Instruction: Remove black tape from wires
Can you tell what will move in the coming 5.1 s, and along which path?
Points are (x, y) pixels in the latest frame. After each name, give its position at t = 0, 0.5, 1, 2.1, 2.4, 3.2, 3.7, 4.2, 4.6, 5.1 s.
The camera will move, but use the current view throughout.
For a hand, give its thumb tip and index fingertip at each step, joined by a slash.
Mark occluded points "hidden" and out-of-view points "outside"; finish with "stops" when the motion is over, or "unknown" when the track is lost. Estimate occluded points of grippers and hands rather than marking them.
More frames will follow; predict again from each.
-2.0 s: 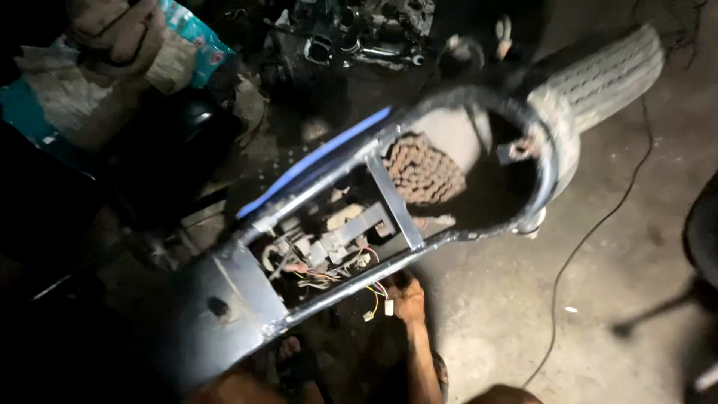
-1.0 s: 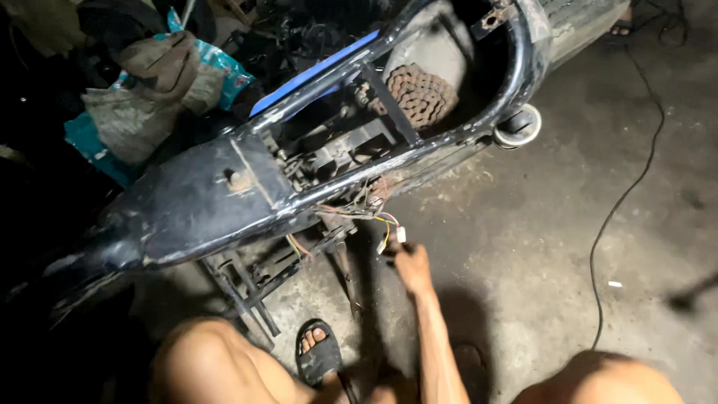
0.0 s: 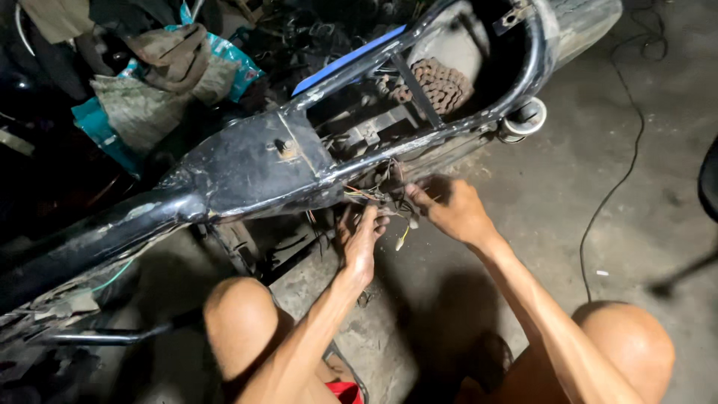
bundle of colored wires with white connectors: (393, 206) (421, 206) (426, 209) (425, 208) (423, 208) (429, 197) (443, 206) (439, 197) (437, 202) (443, 190)
black electrical tape: hidden hidden hidden hidden hidden (438, 196) (454, 201) (451, 206) (453, 206) (467, 202)
left hand: (380, 206)/(382, 208) (408, 205)/(406, 212) (403, 209)/(397, 208) (398, 227)/(406, 228) (405, 235)/(402, 233) (428, 213)/(428, 199) (441, 200)/(454, 201) (440, 213)/(449, 205) (436, 205)/(448, 204) (443, 217)/(451, 204)
right hand: (410, 187)/(419, 189) (437, 214)/(441, 200) (441, 187)/(431, 195) (440, 200)/(435, 212) (453, 219)/(443, 204) (441, 216)/(437, 214) (466, 202)/(457, 197) (472, 202)/(467, 208) (466, 199)/(465, 227) (486, 196)/(472, 217)

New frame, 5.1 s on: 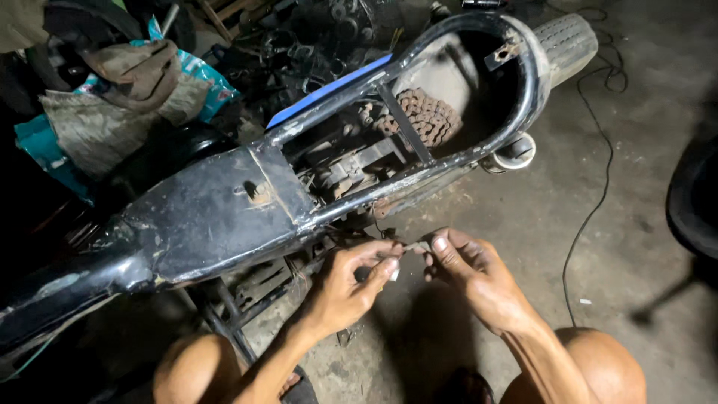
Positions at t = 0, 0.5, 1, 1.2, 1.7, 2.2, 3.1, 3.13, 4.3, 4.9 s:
bundle of colored wires with white connectors: (389, 239) (387, 241) (382, 238) (381, 240) (380, 239) (379, 237) (375, 237) (375, 237) (375, 234) (383, 239)
black electrical tape: (416, 247) (417, 257) (412, 275) (412, 274) (417, 276) (410, 271) (407, 261) (406, 261) (404, 266) (415, 273)
left hand: (396, 268)/(402, 249) (404, 269)/(409, 258) (381, 266)/(400, 268) (394, 265)/(402, 268) (394, 269)/(403, 268) (381, 264)/(395, 269) (384, 261)/(395, 261) (386, 261)/(394, 261) (398, 275)/(395, 242) (406, 278)/(413, 254)
right hand: (433, 240)/(424, 264) (433, 251)/(423, 274) (425, 284)/(411, 288) (423, 285)/(408, 280) (418, 290)/(410, 275) (413, 284)/(408, 279) (420, 271)/(412, 267) (419, 271)/(411, 268) (411, 269)/(403, 267) (424, 272)/(415, 279)

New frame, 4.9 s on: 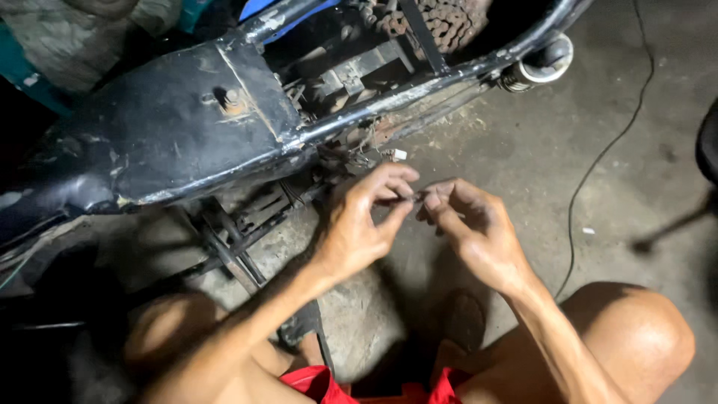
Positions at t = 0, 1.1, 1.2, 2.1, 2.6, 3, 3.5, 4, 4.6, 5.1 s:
bundle of colored wires with white connectors: (384, 158) (366, 190) (362, 186) (375, 185) (377, 188) (375, 188) (380, 184) (382, 182) (380, 184) (376, 189)
black electrical tape: (418, 196) (413, 222) (409, 224) (398, 232) (395, 240) (396, 243) (399, 232) (400, 238) (388, 252) (388, 257)
left hand: (408, 202)/(417, 176) (400, 232)/(427, 212) (397, 229)/(424, 210) (385, 233)/(407, 204) (382, 239)/(410, 217) (383, 243)/(408, 214) (393, 242)/(393, 230) (397, 236)/(399, 231) (371, 237)/(388, 231) (368, 251)/(381, 261)
right hand: (428, 196)/(418, 203) (418, 229)/(409, 235) (416, 225)/(406, 231) (410, 227)/(399, 236) (411, 231)/(404, 253) (410, 234)/(399, 252) (408, 237)/(396, 240) (404, 251)/(394, 266) (389, 267)/(392, 263) (393, 256)/(398, 267)

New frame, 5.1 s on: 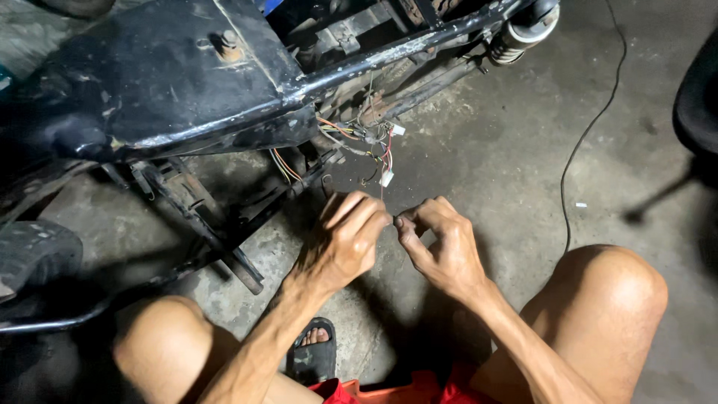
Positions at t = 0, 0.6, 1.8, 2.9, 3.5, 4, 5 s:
black electrical tape: (395, 221) (402, 230) (396, 217) (392, 246) (405, 230) (404, 233) (406, 243)
left hand: (375, 217)/(389, 225) (390, 244)/(391, 249) (374, 199)/(369, 188) (376, 261)/(381, 266) (379, 229)/(377, 218) (402, 225)/(394, 195) (402, 245)/(391, 201)
right hand: (400, 220)/(406, 233) (410, 219)/(407, 239) (400, 233)/(395, 235) (403, 242)/(407, 253) (417, 235)/(416, 245) (405, 244)/(406, 242) (413, 245)/(415, 242)

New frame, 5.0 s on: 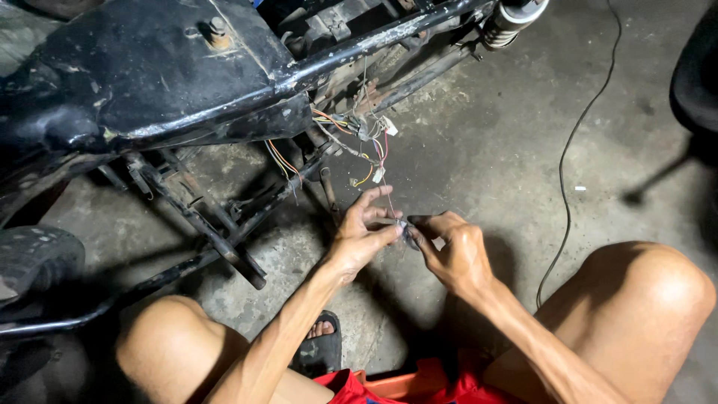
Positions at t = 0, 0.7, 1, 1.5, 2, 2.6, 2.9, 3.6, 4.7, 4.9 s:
black electrical tape: (404, 229) (393, 233) (394, 233) (402, 234) (398, 248) (398, 259) (395, 242) (404, 216) (398, 241) (393, 237)
left hand: (400, 231)/(388, 189) (383, 216)/(382, 210) (379, 197)/(379, 189) (401, 223)/(386, 206) (405, 223)/(403, 203) (407, 268)/(398, 237) (391, 241)/(395, 231) (374, 191)/(378, 200) (399, 240)/(399, 238) (397, 234)/(401, 222)
right hand: (411, 231)/(413, 228) (400, 237)/(399, 245) (400, 235)/(405, 229) (396, 239)/(398, 243) (397, 242)/(399, 244) (407, 234)/(408, 236) (402, 240)/(402, 252) (415, 241)/(404, 222) (403, 241)/(398, 249) (401, 245)/(394, 243)

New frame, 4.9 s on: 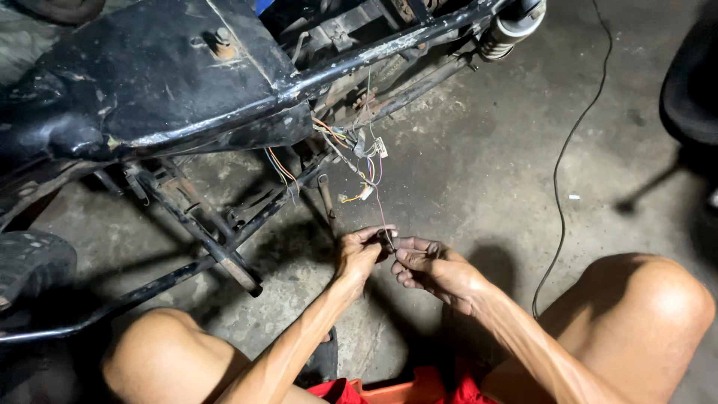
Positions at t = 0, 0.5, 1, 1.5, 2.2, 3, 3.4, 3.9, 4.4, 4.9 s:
black electrical tape: (389, 242) (406, 237) (402, 237) (391, 249) (397, 234) (396, 241) (391, 257) (393, 239) (399, 242) (404, 234)
left hand: (393, 239)/(397, 228) (397, 230)/(403, 211) (399, 248)/(398, 243) (386, 256)/(388, 250) (400, 233)/(396, 214) (399, 249)/(389, 225) (396, 273)/(385, 261) (391, 243)/(389, 228) (395, 240)/(397, 238) (398, 236)/(401, 232)
right hand: (397, 251)/(390, 248) (406, 246)/(400, 229) (406, 241)/(409, 241) (398, 249)/(395, 257) (402, 250)/(405, 228) (405, 240)/(408, 239) (402, 245)/(401, 247) (403, 250)/(404, 241) (406, 245)/(403, 249) (410, 252)/(412, 233)

